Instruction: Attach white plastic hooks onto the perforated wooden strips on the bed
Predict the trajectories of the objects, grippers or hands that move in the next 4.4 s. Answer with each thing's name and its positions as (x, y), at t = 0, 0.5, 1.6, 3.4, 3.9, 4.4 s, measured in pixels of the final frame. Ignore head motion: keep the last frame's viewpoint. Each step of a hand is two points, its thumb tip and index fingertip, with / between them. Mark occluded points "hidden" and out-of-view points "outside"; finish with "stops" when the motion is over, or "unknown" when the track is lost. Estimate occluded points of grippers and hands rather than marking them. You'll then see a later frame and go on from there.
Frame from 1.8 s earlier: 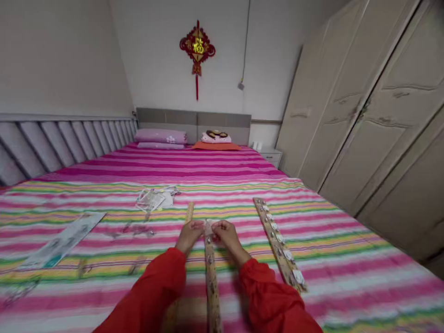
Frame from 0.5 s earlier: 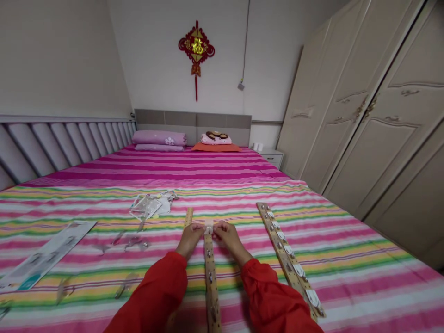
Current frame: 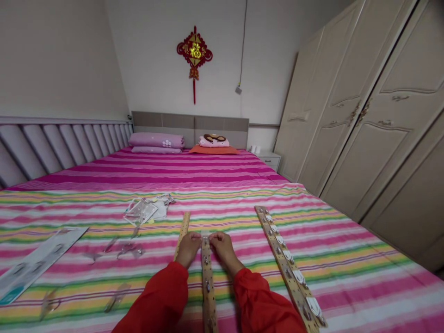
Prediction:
wooden strip with clear hooks: (208, 286) (208, 286) (208, 286) hidden hidden (269, 268)
translucent plastic hook: (205, 237) (205, 237) (207, 242) hidden hidden (252, 212)
left hand: (203, 238)/(201, 238) (202, 239)/(200, 238) (204, 245)/(204, 240) (151, 310)/(153, 303) stops

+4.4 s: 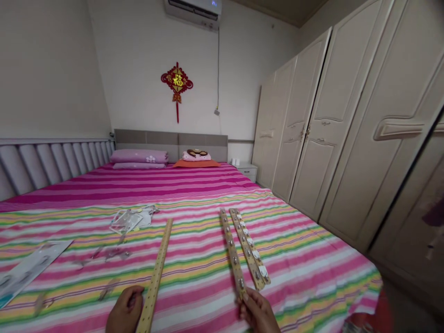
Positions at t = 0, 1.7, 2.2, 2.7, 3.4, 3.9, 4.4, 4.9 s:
light perforated wooden strip: (157, 272) (164, 277) (179, 283) stops
translucent plastic hook: (108, 289) (108, 289) (108, 289) (107, 294) (137, 301) (166, 314) (174, 317) (175, 323)
left hand: (142, 293)/(142, 292) (163, 287)/(163, 289) (174, 293)/(172, 288) (106, 295)/(97, 298) (126, 301)/(129, 294) (154, 312)/(158, 308) (170, 327)/(168, 329) (168, 329)/(168, 330)

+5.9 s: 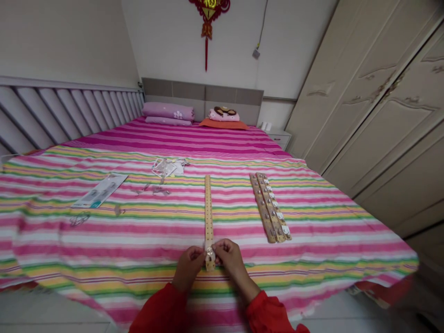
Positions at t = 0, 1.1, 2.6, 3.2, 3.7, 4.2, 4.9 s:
translucent plastic hook: (119, 211) (119, 211) (116, 213) (145, 213) (191, 224) (209, 231) (204, 228)
right hand: (212, 244)/(216, 249) (217, 244)/(218, 256) (217, 253)/(216, 264) (221, 243)/(220, 250) (214, 239)/(214, 243) (213, 235)/(214, 238) (209, 227)/(210, 232)

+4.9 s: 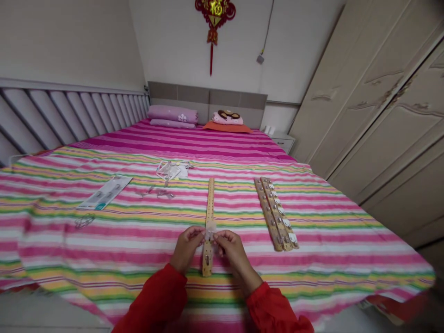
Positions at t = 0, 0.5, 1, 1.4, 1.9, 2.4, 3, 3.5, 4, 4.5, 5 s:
translucent plastic hook: (170, 195) (170, 195) (170, 195) (170, 195) (170, 195) (170, 195) (170, 195) (170, 195) (180, 193) (199, 217) (210, 228)
left hand: (207, 232)/(205, 231) (207, 231)/(205, 234) (207, 232)/(205, 234) (207, 232)/(205, 235) (207, 233)/(203, 235) (208, 225)/(201, 232) (202, 218)/(196, 226) (176, 196)/(174, 195) (184, 198)/(180, 199) (196, 223)/(194, 220) (208, 232)/(207, 234)

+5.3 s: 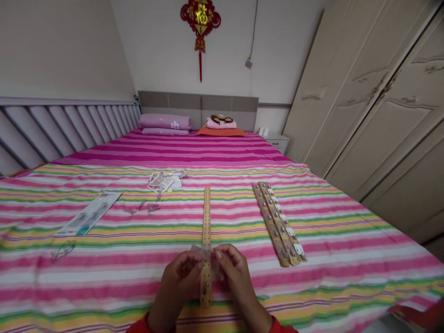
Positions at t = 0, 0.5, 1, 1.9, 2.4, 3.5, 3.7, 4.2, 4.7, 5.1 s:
translucent plastic hook: (202, 253) (209, 262) (211, 254) (203, 271) (202, 261) (203, 242) (204, 235) (206, 232) stops
left hand: (205, 264)/(202, 264) (212, 273)/(213, 263) (208, 260)/(208, 262) (202, 254)/(200, 264) (200, 254)/(201, 249) (203, 238)/(200, 241) (206, 230)/(202, 233) (206, 229)/(203, 231) stops
right hand: (218, 251)/(216, 255) (215, 256)/(218, 264) (218, 251)/(219, 260) (210, 270)/(213, 273) (211, 268)/(213, 275) (212, 239)/(212, 242) (208, 233)/(211, 237) (209, 229)/(213, 233) stops

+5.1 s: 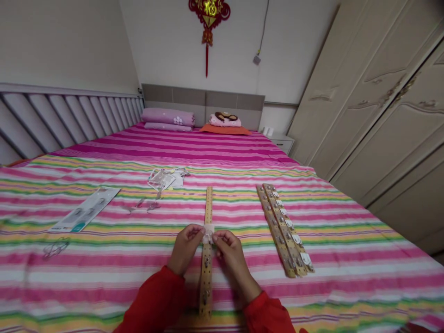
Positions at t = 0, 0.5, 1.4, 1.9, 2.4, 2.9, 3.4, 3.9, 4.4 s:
translucent plastic hook: (208, 234) (209, 233) (208, 233) (208, 235) (207, 236) (208, 243) stops
translucent plastic hook: (153, 206) (153, 206) (153, 206) (153, 206) (153, 206) (153, 206) (153, 206) (145, 206) (165, 224)
left hand: (207, 230)/(205, 233) (206, 229)/(205, 232) (205, 231)/(203, 233) (206, 229)/(202, 232) (207, 226)/(201, 233) (208, 229)/(204, 242) (162, 210)/(160, 208) (150, 206)/(149, 206) (163, 224)/(162, 220)
right hand: (214, 235)/(215, 237) (213, 233)/(214, 236) (212, 234)/(214, 236) (212, 235)/(214, 235) (211, 238)/(212, 230) (210, 245)/(209, 240) (214, 237)/(213, 237) stops

